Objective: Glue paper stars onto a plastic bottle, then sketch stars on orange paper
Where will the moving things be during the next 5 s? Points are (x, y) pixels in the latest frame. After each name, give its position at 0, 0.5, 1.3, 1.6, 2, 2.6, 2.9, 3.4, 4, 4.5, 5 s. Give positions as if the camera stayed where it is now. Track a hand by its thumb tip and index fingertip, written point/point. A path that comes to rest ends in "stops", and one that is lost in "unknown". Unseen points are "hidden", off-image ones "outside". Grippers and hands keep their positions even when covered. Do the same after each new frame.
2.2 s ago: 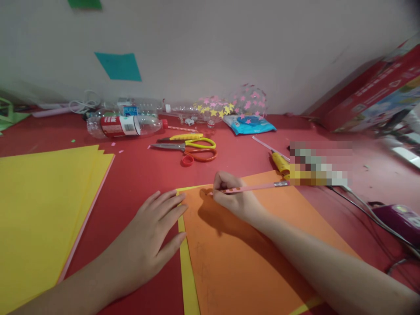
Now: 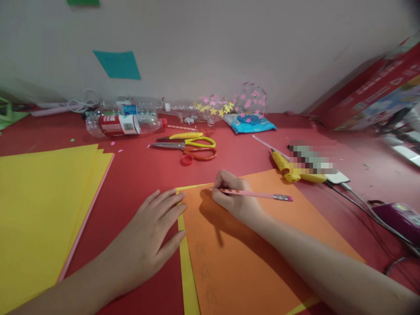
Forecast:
pink pencil: (251, 194) (250, 198) (252, 188) (254, 183) (252, 197) (250, 197) (251, 197) (251, 198) (259, 198) (255, 203) (246, 207)
left hand: (182, 230)/(189, 206) (182, 230)/(189, 207) (182, 230)/(189, 207) (188, 235)/(187, 205) stops
right hand: (216, 192)/(220, 193) (215, 196)/(220, 197) (212, 187)/(219, 191) (217, 188)/(220, 187) (213, 205)/(219, 207) (213, 206)/(220, 208) (214, 200)/(219, 204) (217, 200)/(222, 202) (223, 205)/(228, 204) (217, 206)/(223, 207) (210, 207)/(215, 208)

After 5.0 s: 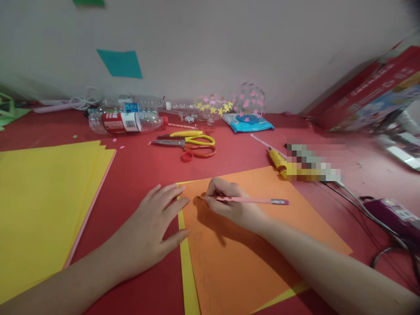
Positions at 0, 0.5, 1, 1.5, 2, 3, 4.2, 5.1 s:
pink pencil: (243, 199) (249, 199) (255, 197) (254, 204) (252, 206) (267, 195) (246, 200) (255, 204)
orange paper sheet: (255, 232) (255, 232) (255, 232) (255, 232) (255, 232) (247, 228) stops
right hand: (209, 200)/(214, 201) (216, 198)/(220, 199) (219, 196)/(224, 198) (215, 203)/(220, 204) (216, 205)/(219, 207) (221, 196)/(223, 196) (210, 203)/(214, 205) (215, 205)/(220, 207)

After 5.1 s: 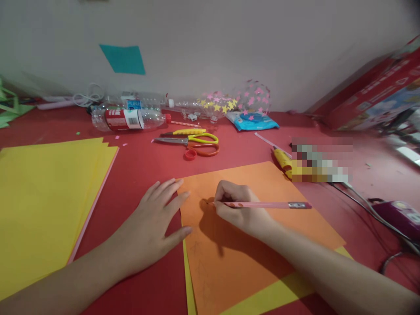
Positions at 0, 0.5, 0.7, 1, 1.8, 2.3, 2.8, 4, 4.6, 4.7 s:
pink pencil: (260, 205) (262, 203) (261, 206) (258, 209) (255, 211) (260, 208) (261, 213) (263, 217) (252, 210) (252, 209)
orange paper sheet: (251, 227) (251, 227) (251, 227) (251, 227) (251, 227) (251, 227) (251, 227) (243, 219) stops
right hand: (218, 204)/(224, 206) (223, 207)/(226, 208) (222, 207)/(226, 209) (218, 209)/(220, 210) (216, 206)/(218, 209) (220, 203)/(223, 205) (219, 208)/(222, 210) (217, 216)/(217, 214) (214, 219)/(217, 222) (214, 218)/(217, 221)

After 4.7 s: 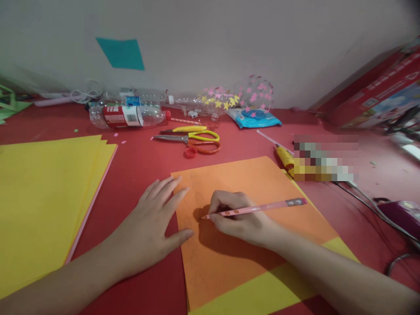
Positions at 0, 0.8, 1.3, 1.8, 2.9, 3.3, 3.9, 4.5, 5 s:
pink pencil: (254, 209) (259, 204) (261, 202) (257, 207) (266, 219) (270, 218) (265, 230) (260, 221) (261, 220)
right hand: (215, 218)/(218, 221) (218, 210)/(223, 211) (223, 216)/(228, 214) (218, 216)/(223, 217) (219, 213)/(223, 215) (222, 212)/(225, 214) (220, 222)/(221, 227) (215, 219)/(220, 225) (216, 221)/(221, 225)

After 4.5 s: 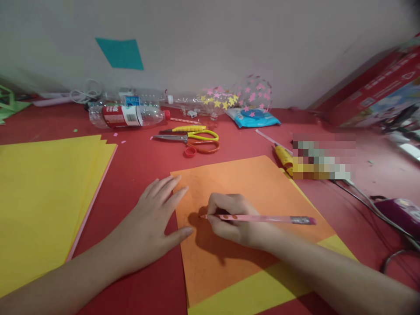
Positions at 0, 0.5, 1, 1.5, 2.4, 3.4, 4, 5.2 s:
pink pencil: (259, 219) (259, 218) (273, 211) (254, 213) (257, 212) (256, 211) (255, 222) (268, 230)
right hand: (215, 217)/(219, 223) (215, 219)/(220, 223) (217, 211)/(219, 210) (214, 227)/(217, 231) (214, 219)/(218, 221) (216, 224)/(220, 226) (209, 225)/(213, 229) (217, 226)/(220, 230)

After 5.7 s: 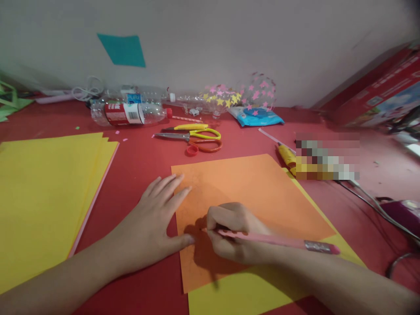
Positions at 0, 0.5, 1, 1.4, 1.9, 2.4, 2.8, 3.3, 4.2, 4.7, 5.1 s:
pink pencil: (270, 240) (272, 231) (261, 223) (264, 224) (265, 222) (269, 219) (265, 226) (265, 237) (279, 236) (276, 250) (276, 251)
orange paper sheet: (244, 211) (235, 200) stops
left hand: (194, 237)/(189, 190) (193, 227)/(188, 187) (196, 240)/(190, 189) stops
right hand: (215, 230)/(220, 238) (218, 225)/(216, 224) (217, 233)/(221, 237) (216, 226)/(219, 230) (218, 225)/(220, 226) (223, 230)/(226, 230) (216, 230)/(220, 232) (215, 230)/(216, 234) (223, 229)/(223, 229) (221, 239)/(225, 243) (215, 242)/(222, 246)

